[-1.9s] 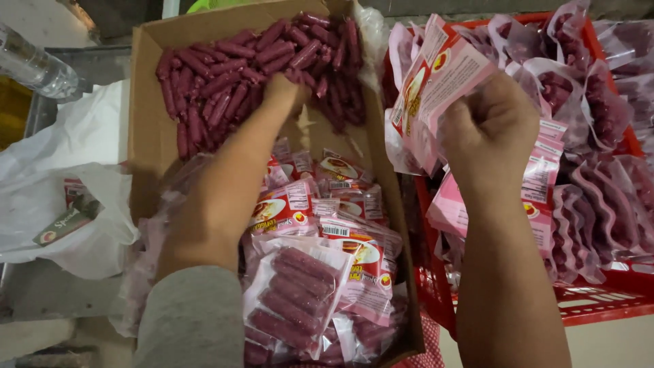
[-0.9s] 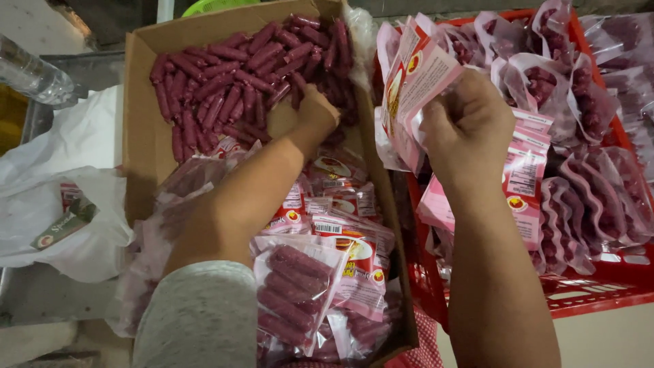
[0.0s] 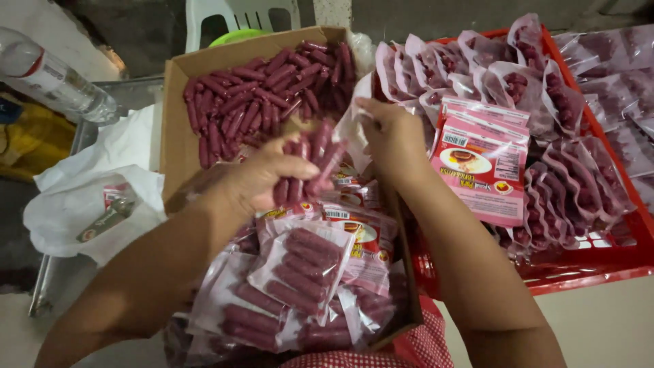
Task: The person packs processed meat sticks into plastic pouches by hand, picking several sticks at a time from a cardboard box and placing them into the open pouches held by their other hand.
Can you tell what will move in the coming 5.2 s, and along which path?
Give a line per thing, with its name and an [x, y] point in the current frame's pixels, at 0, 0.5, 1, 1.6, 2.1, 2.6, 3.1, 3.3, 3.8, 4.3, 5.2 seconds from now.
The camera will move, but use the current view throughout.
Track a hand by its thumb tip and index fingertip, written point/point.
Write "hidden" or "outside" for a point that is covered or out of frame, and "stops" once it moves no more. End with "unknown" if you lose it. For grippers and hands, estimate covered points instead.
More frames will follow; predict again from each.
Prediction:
pink printed plastic pouch: [355, 123] [334, 140] [328, 150] [329, 154] [332, 156] [316, 138] [323, 140] [323, 142] [322, 142] [319, 138] [210, 210]
bunch of red meat sticks: [309, 164] [295, 184] [303, 168] [315, 156] [332, 170] [318, 147] [327, 147] [323, 149] [323, 153] [320, 148] [213, 221]
left hand: [323, 174]/[328, 144] [310, 186]/[314, 166] [311, 183]/[320, 142] [321, 169]/[312, 149] [324, 170]/[319, 164] [293, 140]/[309, 98] [298, 117]/[320, 92] [294, 111]/[313, 87] [263, 95]/[275, 90] [269, 130]/[272, 100] [165, 195]/[173, 204]
right hand: [362, 119]/[356, 104] [337, 144]/[325, 134] [332, 135]/[322, 132] [339, 135]/[328, 136] [336, 135]/[323, 139] [338, 152]/[317, 121] [338, 167]/[311, 113] [333, 156]/[318, 122] [332, 141]/[327, 132] [337, 133]/[321, 119] [345, 128]/[340, 102]

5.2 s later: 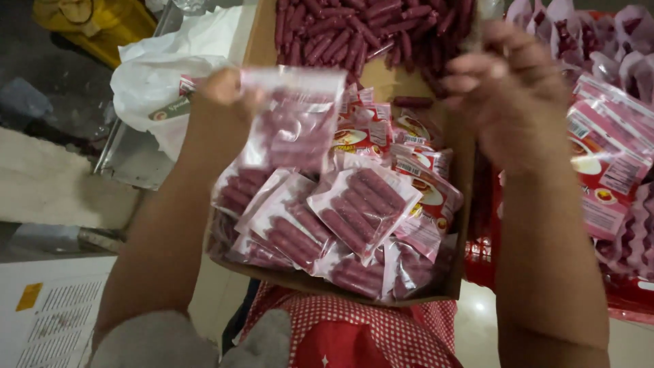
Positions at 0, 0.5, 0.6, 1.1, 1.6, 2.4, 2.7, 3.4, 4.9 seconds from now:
pink printed plastic pouch: [292, 121] [274, 151] [278, 150] [289, 152] [300, 155] stops
bunch of red meat sticks: [294, 131] [284, 154] [288, 153] hidden hidden [305, 154] stops
pink printed plastic pouch: [603, 174] [603, 174] [603, 174] [586, 166] [611, 140] outside outside outside [466, 50]
left hand: [262, 88]/[265, 100] [230, 136]/[237, 128] [237, 129]/[245, 116] [359, 130]/[366, 108] [531, 121]/[553, 77] [602, 106]/[626, 85] outside [612, 46]/[587, 45] [356, 49]/[350, 35]
right hand: [483, 65]/[490, 33] [555, 184]/[558, 157] [530, 205]/[528, 179] [574, 195]/[567, 200] outside outside outside outside/[638, 34] [489, 43]/[487, 28]

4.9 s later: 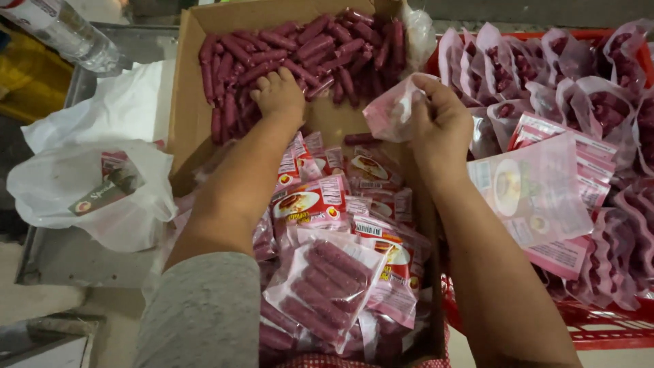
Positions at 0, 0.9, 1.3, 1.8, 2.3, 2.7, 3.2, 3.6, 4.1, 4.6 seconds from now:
pink printed plastic pouch: [396, 110] [383, 123] [378, 128] [368, 144] [363, 150] [366, 155] [358, 158] [379, 140] [383, 198] [381, 185]
bunch of red meat sticks: [272, 87] [309, 102] [351, 166] [338, 164] [346, 150] [360, 164] [354, 177] [368, 150] [378, 200] [377, 191]
left hand: [292, 91]/[284, 77] [321, 97]/[328, 71] [368, 159]/[385, 140] [357, 144]/[370, 138] [361, 171]/[355, 130] [361, 152]/[367, 127] [317, 162]/[344, 150] [338, 124]/[360, 96] [352, 218]/[366, 159] [341, 204]/[364, 162]
right hand: [420, 96]/[415, 80] [400, 107]/[396, 87] [386, 109]/[381, 94] [378, 117]/[365, 110] [366, 127]/[353, 121] [376, 119]/[361, 117] [404, 115]/[394, 99] [412, 152]/[393, 125] [396, 185]/[393, 164] [413, 170]/[389, 153]

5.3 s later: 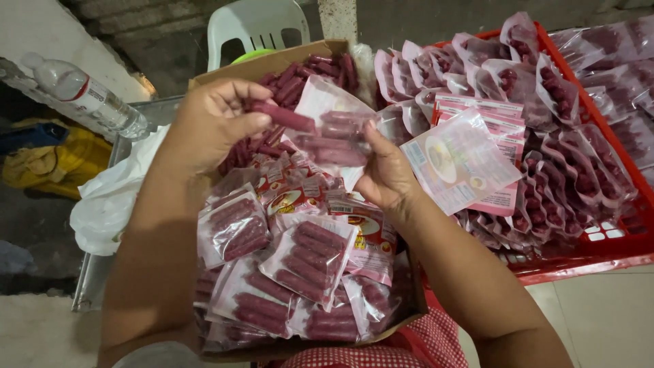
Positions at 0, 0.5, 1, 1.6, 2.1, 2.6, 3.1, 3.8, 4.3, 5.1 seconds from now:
pink printed plastic pouch: [335, 131] [343, 137] [344, 130] [341, 126] [343, 134] [241, 177] [237, 228] [243, 225] [249, 244] [249, 244]
bunch of red meat sticks: [332, 138] [341, 142] [345, 130] [345, 133] [340, 145] [239, 185] [238, 232] [245, 229] [247, 246] [247, 246]
pink printed plastic pouch: [460, 160] [460, 160] [460, 160] [460, 160] [460, 160] [460, 160] [460, 160] [474, 146] [374, 154] [386, 90]
left hand: [266, 127]/[262, 96] [330, 137]/[328, 126] [320, 145]/[319, 138] [301, 118]/[290, 99] [338, 118]/[316, 115] [207, 150]/[212, 158] [200, 221]/[193, 224] [234, 208]/[233, 198] [312, 177]/[331, 154] [346, 131]/[350, 106]
right hand: [370, 118]/[345, 116] [357, 133]/[345, 123] [350, 134]/[337, 117] [374, 116]/[353, 109] [367, 120]/[334, 116] [357, 122]/[336, 114] [448, 107]/[451, 93] [440, 181]/[434, 170] [360, 216]/[356, 203] [370, 89]/[363, 89]

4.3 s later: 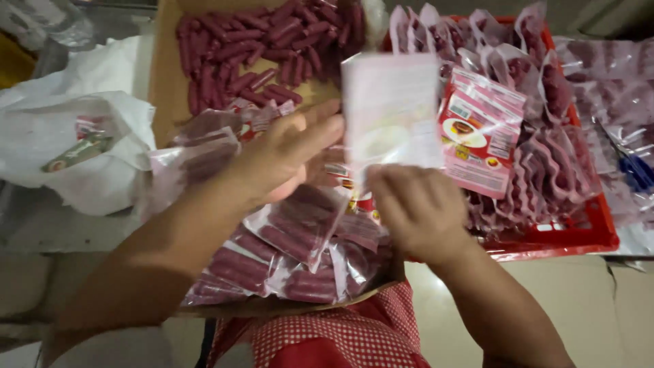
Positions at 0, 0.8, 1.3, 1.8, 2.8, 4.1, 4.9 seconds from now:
pink printed plastic pouch: [393, 118] [421, 48] [436, 73] [417, 77] [409, 74] [419, 82] [419, 80]
left hand: [339, 129]/[347, 109] [389, 82]/[399, 53] [424, 75]/[410, 74] [393, 53]/[381, 64] [386, 68]/[400, 63] [319, 59]/[303, 55] [314, 49]/[315, 70]
right hand: [375, 181]/[374, 167] [413, 42]/[404, 40] [399, 76]/[406, 85] [430, 78]/[430, 97] [427, 80]/[434, 65] [438, 71]/[439, 67] [443, 69]/[440, 59]

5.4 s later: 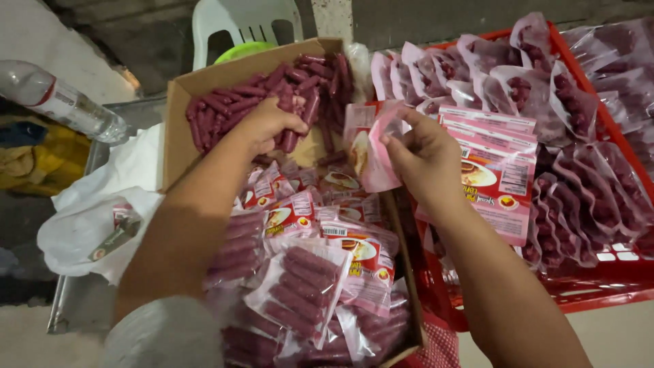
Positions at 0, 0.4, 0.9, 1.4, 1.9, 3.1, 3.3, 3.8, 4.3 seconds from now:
pink printed plastic pouch: [374, 145] [347, 159] [347, 165] [351, 175] [345, 186] [336, 179] [327, 177] [335, 164] [336, 165]
bunch of red meat sticks: [294, 114] [317, 191] [312, 201] [319, 197] [329, 194] [333, 200] [321, 196] [339, 183] [342, 179]
left hand: [309, 133]/[308, 111] [321, 185]/[335, 163] [317, 191]/[330, 173] [322, 191]/[336, 173] [347, 201]/[344, 181] [319, 185]/[334, 180] [308, 184]/[324, 168] [276, 168]/[290, 150] [293, 162]/[302, 144]
right hand: [389, 140]/[399, 117] [363, 161]/[353, 147] [362, 157]/[353, 146] [345, 167]/[338, 162] [346, 166]/[338, 160] [337, 185]/[326, 173] [365, 157]/[359, 137] [362, 162]/[345, 168] [354, 165]/[346, 162]

